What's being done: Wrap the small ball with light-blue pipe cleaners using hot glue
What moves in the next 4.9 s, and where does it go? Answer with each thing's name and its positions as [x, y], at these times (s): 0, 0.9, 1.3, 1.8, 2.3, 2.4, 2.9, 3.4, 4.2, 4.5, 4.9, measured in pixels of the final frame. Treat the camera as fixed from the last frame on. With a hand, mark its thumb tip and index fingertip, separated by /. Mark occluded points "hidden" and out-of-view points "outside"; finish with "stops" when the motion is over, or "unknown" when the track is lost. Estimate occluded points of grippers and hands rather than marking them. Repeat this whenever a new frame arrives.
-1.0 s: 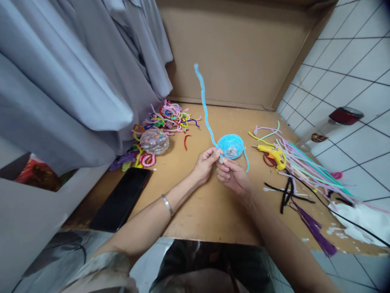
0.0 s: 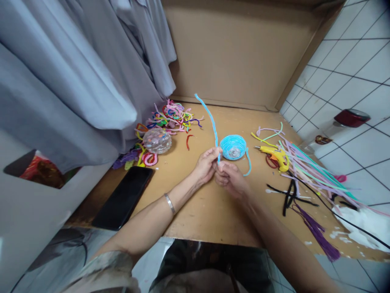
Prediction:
light-blue pipe cleaner: [214, 126] [213, 187] stops
light-blue pipe cleaner: [249, 172] [243, 176] [241, 175] [245, 172] [259, 175] [259, 182] [261, 194] [253, 189] [248, 199] stops
left hand: [222, 148]/[219, 153] [211, 154]/[210, 154] [217, 169]/[224, 168] [232, 175]/[231, 176] [254, 190]/[243, 201] [259, 206]/[245, 211] [267, 242]/[251, 232] [262, 242]/[253, 221] [231, 158]/[231, 160] [227, 155]/[227, 158] [227, 156]/[226, 157]
right hand: [217, 164]/[223, 173] [256, 155]/[254, 154] [250, 159]/[249, 161] [255, 156]/[252, 158] [262, 148]/[267, 152] [264, 150]/[269, 153] [264, 148]/[267, 154] [251, 148]/[250, 150] [231, 159]/[232, 164] [229, 160]/[227, 163] [227, 159]/[228, 163]

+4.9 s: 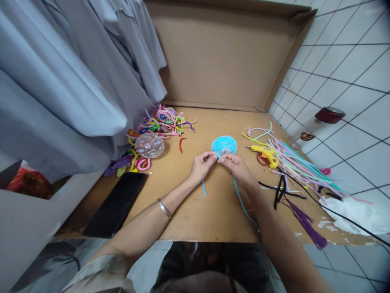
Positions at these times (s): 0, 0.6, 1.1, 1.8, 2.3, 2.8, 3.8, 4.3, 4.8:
light-blue pipe cleaner: [238, 194] [241, 194] [242, 196] [238, 199] [240, 197] [232, 196] [229, 199] stops
left hand: [218, 156]/[218, 157] [217, 162]/[217, 162] [217, 162]/[216, 165] [214, 152]/[210, 156] [209, 148]/[207, 152] [215, 151]/[212, 153] [215, 150]/[215, 151] [216, 148]/[213, 153] [211, 148]/[212, 150]
right hand: [218, 160]/[219, 163] [220, 161]/[219, 166] [219, 160]/[218, 166] [214, 160]/[214, 165] [218, 159]/[218, 164] [214, 160]/[215, 164] [216, 159]/[217, 165] [211, 161]/[213, 167] [216, 157]/[216, 162]

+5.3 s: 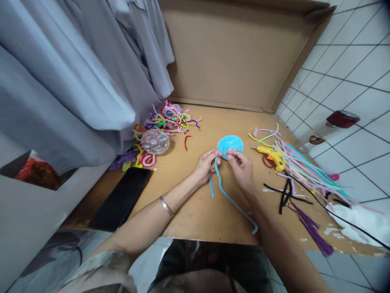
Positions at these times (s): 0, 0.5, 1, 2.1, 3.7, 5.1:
light-blue pipe cleaner: [227, 197] [210, 204] [208, 204] [204, 203] [222, 184] [221, 191]
small ball wrapped in light blue: [230, 146] [230, 146] [230, 146] [230, 146] [230, 147] [229, 138]
left hand: [222, 151]/[221, 157] [227, 155]/[223, 161] [228, 156]/[224, 164] [229, 157]/[226, 164] [229, 154]/[223, 139] [233, 154]/[230, 158]
right hand: [227, 156]/[225, 156] [229, 157]/[221, 155] [230, 159]/[224, 160] [232, 155]/[226, 158] [245, 145]/[242, 151] unknown

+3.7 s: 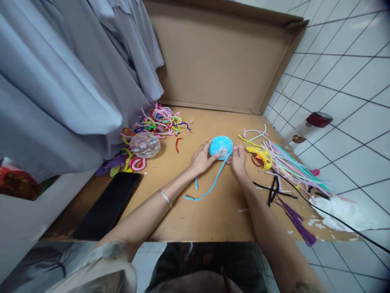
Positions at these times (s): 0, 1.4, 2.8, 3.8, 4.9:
small ball wrapped in light blue: [221, 147] [219, 139] stops
left hand: [220, 155]/[214, 141] [223, 154]/[221, 158] [223, 154]/[222, 159] [224, 159]/[225, 164] [221, 154]/[222, 158]

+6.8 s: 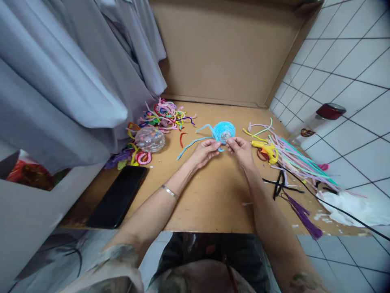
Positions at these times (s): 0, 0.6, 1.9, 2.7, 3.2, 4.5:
light-blue pipe cleaner: [213, 133] [204, 129] [204, 131] [201, 159] [215, 166] [204, 129]
left hand: [222, 145]/[219, 145] [222, 142]/[216, 144] [221, 142]/[216, 145] [221, 143]/[217, 144] [236, 157]/[229, 160] [211, 124]/[210, 132]
right hand: [226, 139]/[227, 142] [217, 149]/[221, 156] [215, 159]/[217, 163] [214, 153]/[218, 164] [234, 137]/[236, 141] [204, 159]/[208, 163]

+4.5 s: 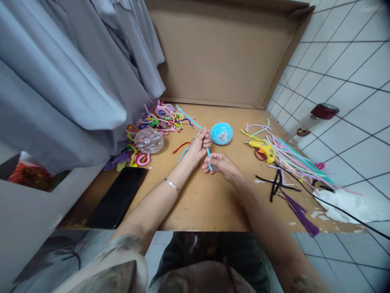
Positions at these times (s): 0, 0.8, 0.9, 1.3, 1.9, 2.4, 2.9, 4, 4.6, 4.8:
light-blue pipe cleaner: [185, 151] [185, 151] [185, 151] [185, 151] [185, 151] [201, 141] [201, 143] [194, 137] stops
light-blue pipe cleaner: [202, 130] [208, 162] [209, 163] [209, 166] [225, 139] [247, 133] [232, 146] stops
left hand: [209, 125]/[207, 133] [197, 125]/[197, 124] [196, 124]/[194, 123] [193, 126]/[192, 126] [195, 104]/[203, 108] [198, 145]/[198, 144] [197, 145]/[198, 145] [200, 134]/[197, 137] [200, 137]/[197, 139] [200, 137]/[197, 139]
right hand: [202, 160]/[206, 163] [212, 185]/[214, 195] [215, 185]/[218, 198] [214, 189]/[217, 204] [222, 175]/[221, 184] [238, 145]/[237, 146] [232, 165]/[235, 173] [208, 153]/[205, 159] [265, 155]/[271, 155] [268, 154]/[271, 155]

